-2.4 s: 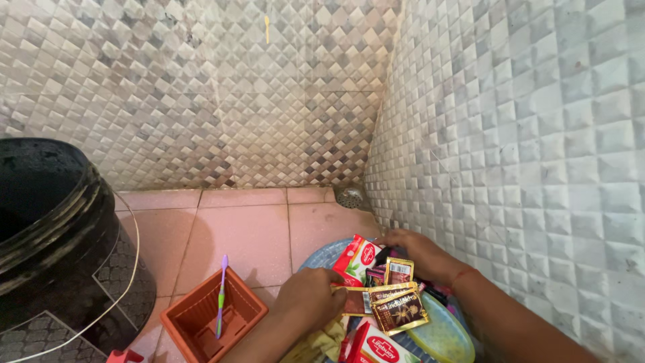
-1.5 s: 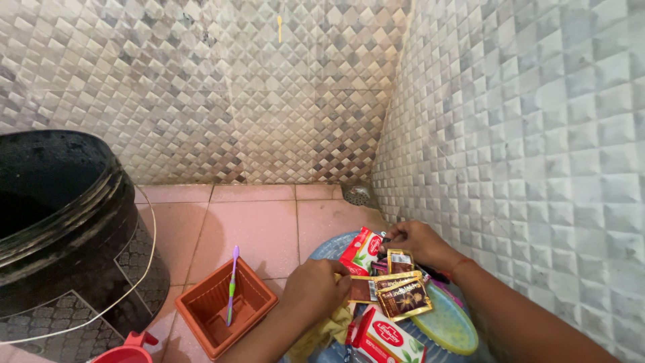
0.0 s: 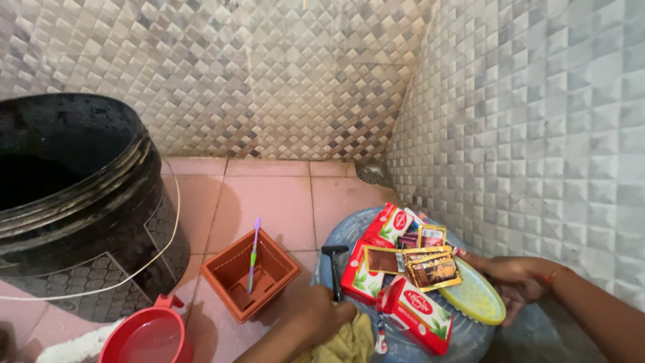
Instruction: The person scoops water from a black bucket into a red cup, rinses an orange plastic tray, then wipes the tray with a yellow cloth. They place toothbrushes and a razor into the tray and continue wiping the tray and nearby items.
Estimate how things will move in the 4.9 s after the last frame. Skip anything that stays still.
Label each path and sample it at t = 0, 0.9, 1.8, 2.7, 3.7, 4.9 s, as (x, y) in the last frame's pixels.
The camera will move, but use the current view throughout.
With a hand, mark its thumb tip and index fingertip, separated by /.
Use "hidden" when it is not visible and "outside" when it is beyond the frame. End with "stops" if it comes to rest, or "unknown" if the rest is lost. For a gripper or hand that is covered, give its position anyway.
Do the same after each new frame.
yellow cloth: (348, 343) (349, 341) (317, 277) (312, 251) (121, 352) outside
black razor: (335, 268) (329, 266) (294, 219) (296, 200) (181, 249) (191, 282)
pink razor: hidden hidden hidden (416, 203) (227, 235) (227, 264)
left hand: (352, 312)/(327, 310) (353, 294)/(333, 302) (316, 242)/(301, 247) (313, 218)/(301, 224) (163, 305)/(151, 294) (169, 333)/(165, 334)
right hand: (465, 253)/(463, 299) (457, 259)/(462, 298) (414, 212)/(411, 239) (403, 284)/(404, 288) (240, 254)/(245, 246) (183, 230)/(183, 239)

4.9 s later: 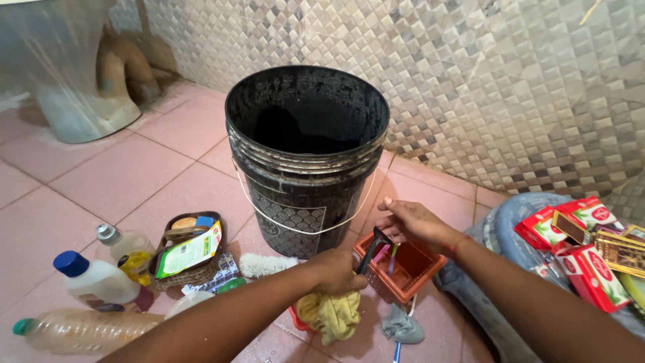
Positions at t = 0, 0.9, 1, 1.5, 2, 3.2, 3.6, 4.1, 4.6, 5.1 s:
yellow cloth: (331, 313) (381, 317) (379, 326) hidden hidden outside outside outside outside (502, 289)
black razor: (371, 250) (430, 221) (425, 231) (394, 258) (386, 256) (386, 256) (386, 256) (386, 256) (386, 256) hidden
pink toothbrush: hidden hidden hidden hidden hidden (634, 262) (638, 267) outside outside (561, 185)
green and white toothbrush: hidden hidden hidden hidden hidden hidden hidden (644, 273) outside (529, 199)
left hand: (363, 285)/(352, 284) (395, 295)/(386, 274) (389, 304)/(380, 271) (392, 306)/(391, 267) (395, 308)/(389, 262) (635, 341)/outside (625, 333)/outside (629, 331)/outside (642, 345)/outside (529, 254)/(495, 183)
right hand: (388, 204)/(378, 211) (455, 201)/(451, 194) (444, 215)/(442, 207) (401, 243)/(398, 237) (423, 226)/(417, 220) outside outside outside outside (623, 200)/(611, 201)

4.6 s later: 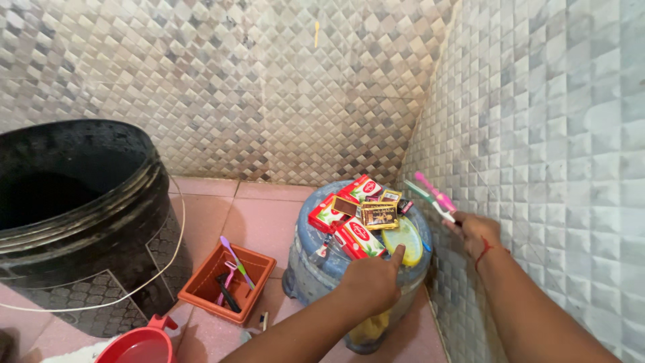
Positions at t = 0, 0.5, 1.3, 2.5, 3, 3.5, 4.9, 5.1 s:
yellow cloth: (371, 328) (276, 295) (224, 305) outside (243, 358) (233, 345) (278, 336) (326, 329)
pink toothbrush: (436, 194) (299, 186) (266, 229) (255, 286) (247, 279) stops
green and white toothbrush: (430, 200) (289, 203) (201, 261) (239, 310) (242, 290) (224, 259) (263, 275) (263, 275)
left hand: (395, 290)/(398, 245) (286, 255)/(248, 201) (206, 257)/(205, 262) (248, 353)/(238, 352) (250, 318)/(246, 321) (241, 302)/(229, 308) (302, 291)/(294, 269) (348, 288)/(338, 256)
right hand: (456, 212)/(456, 214) (341, 185)/(340, 186) (281, 207)/(285, 211) (263, 273)/(264, 272) (189, 253)/(200, 260) (229, 224)/(231, 224) (414, 193)/(420, 196) (443, 214)/(449, 212)

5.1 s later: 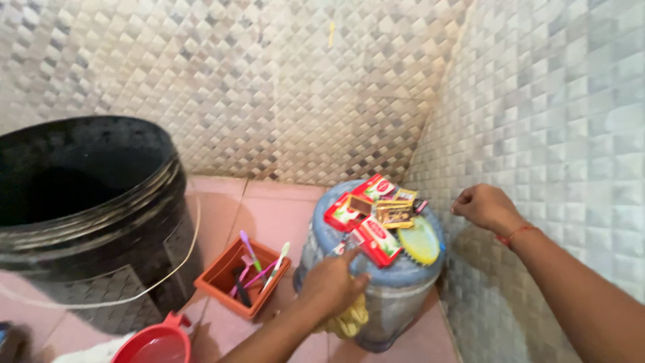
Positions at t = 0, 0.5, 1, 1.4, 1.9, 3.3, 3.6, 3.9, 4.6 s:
yellow cloth: (347, 319) (413, 320) (411, 315) (395, 285) (339, 310) (257, 339) (252, 355) (252, 359) (252, 361)
blue and yellow toothbrush: (441, 245) (445, 221) (449, 200) (365, 225) (342, 272) (273, 261) (267, 261) (259, 275) (259, 275)
left hand: (367, 279)/(356, 249) (434, 285)/(425, 248) (426, 276)/(416, 245) (382, 222)/(375, 231) (337, 261)/(329, 279) (272, 298)/(256, 290) (263, 314)/(240, 287) (264, 320)/(249, 292) (259, 336)/(243, 287)
right hand: (455, 210)/(460, 208) (436, 244)/(442, 239) (462, 216)/(463, 224) (409, 231)/(403, 236) (396, 210)/(394, 196) (260, 236)/(265, 230) (261, 239)/(263, 231) (266, 249)/(274, 245) (307, 350)/(293, 351)

